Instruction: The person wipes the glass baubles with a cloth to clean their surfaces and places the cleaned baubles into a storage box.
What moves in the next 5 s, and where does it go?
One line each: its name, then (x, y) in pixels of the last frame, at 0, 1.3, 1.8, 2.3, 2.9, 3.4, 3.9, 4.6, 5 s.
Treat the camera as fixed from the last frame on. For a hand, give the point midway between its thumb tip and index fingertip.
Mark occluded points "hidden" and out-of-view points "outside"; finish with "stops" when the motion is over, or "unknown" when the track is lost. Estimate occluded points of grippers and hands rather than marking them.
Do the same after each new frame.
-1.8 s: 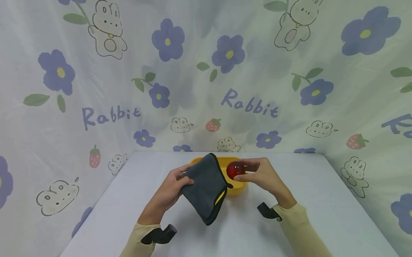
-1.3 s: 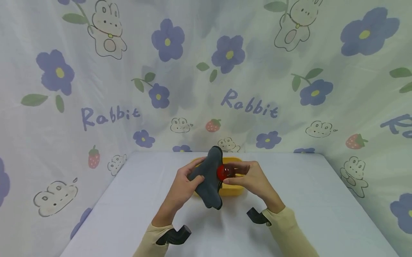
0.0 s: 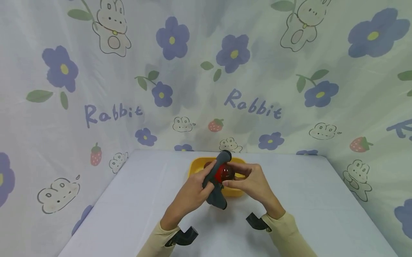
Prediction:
red glass bauble: (225, 175) (227, 169) (225, 177) (222, 180) (226, 171) (230, 168) (228, 172) (222, 180) (221, 177)
right hand: (218, 175) (221, 170) (218, 178) (215, 181) (220, 172) (223, 169) (221, 173) (213, 182) (214, 179)

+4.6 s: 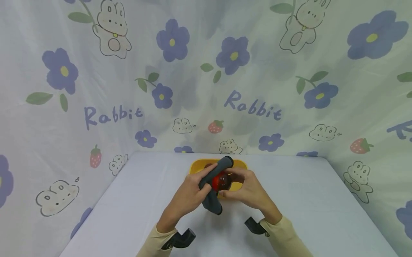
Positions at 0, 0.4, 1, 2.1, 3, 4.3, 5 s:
red glass bauble: (221, 181) (221, 178) (227, 170) (222, 179) (224, 174) (224, 178) (225, 174)
right hand: (213, 184) (214, 180) (220, 172) (214, 181) (217, 176) (214, 179) (217, 177)

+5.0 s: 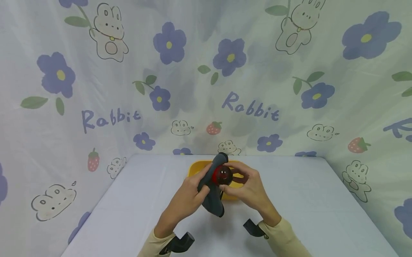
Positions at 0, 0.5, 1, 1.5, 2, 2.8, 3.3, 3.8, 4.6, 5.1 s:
right hand: (215, 178) (220, 174) (219, 173) (214, 179) (213, 184) (219, 174) (221, 172) (216, 178) (214, 180) (219, 175)

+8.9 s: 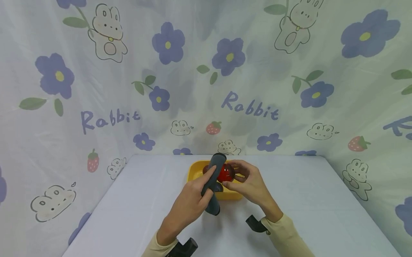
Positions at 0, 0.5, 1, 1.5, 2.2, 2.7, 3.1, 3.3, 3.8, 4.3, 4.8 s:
red glass bauble: (225, 173) (223, 178) (219, 181) (220, 179) (225, 172) (226, 172) (222, 177) (222, 179) (220, 181) (223, 174) (226, 170)
right hand: (218, 175) (215, 177) (212, 183) (213, 181) (218, 174) (219, 172) (213, 177) (212, 179) (212, 182) (216, 175) (220, 172)

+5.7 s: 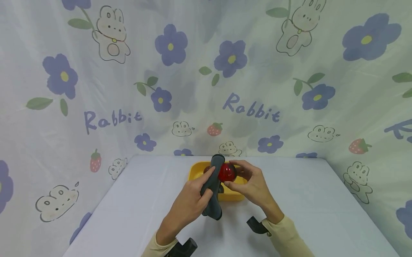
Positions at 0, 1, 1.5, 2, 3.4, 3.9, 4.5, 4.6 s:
red glass bauble: (227, 173) (224, 177) (222, 182) (221, 183) (227, 173) (224, 181) (220, 186) (220, 186)
right hand: (220, 174) (216, 178) (214, 182) (213, 184) (220, 174) (215, 181) (212, 187) (212, 188)

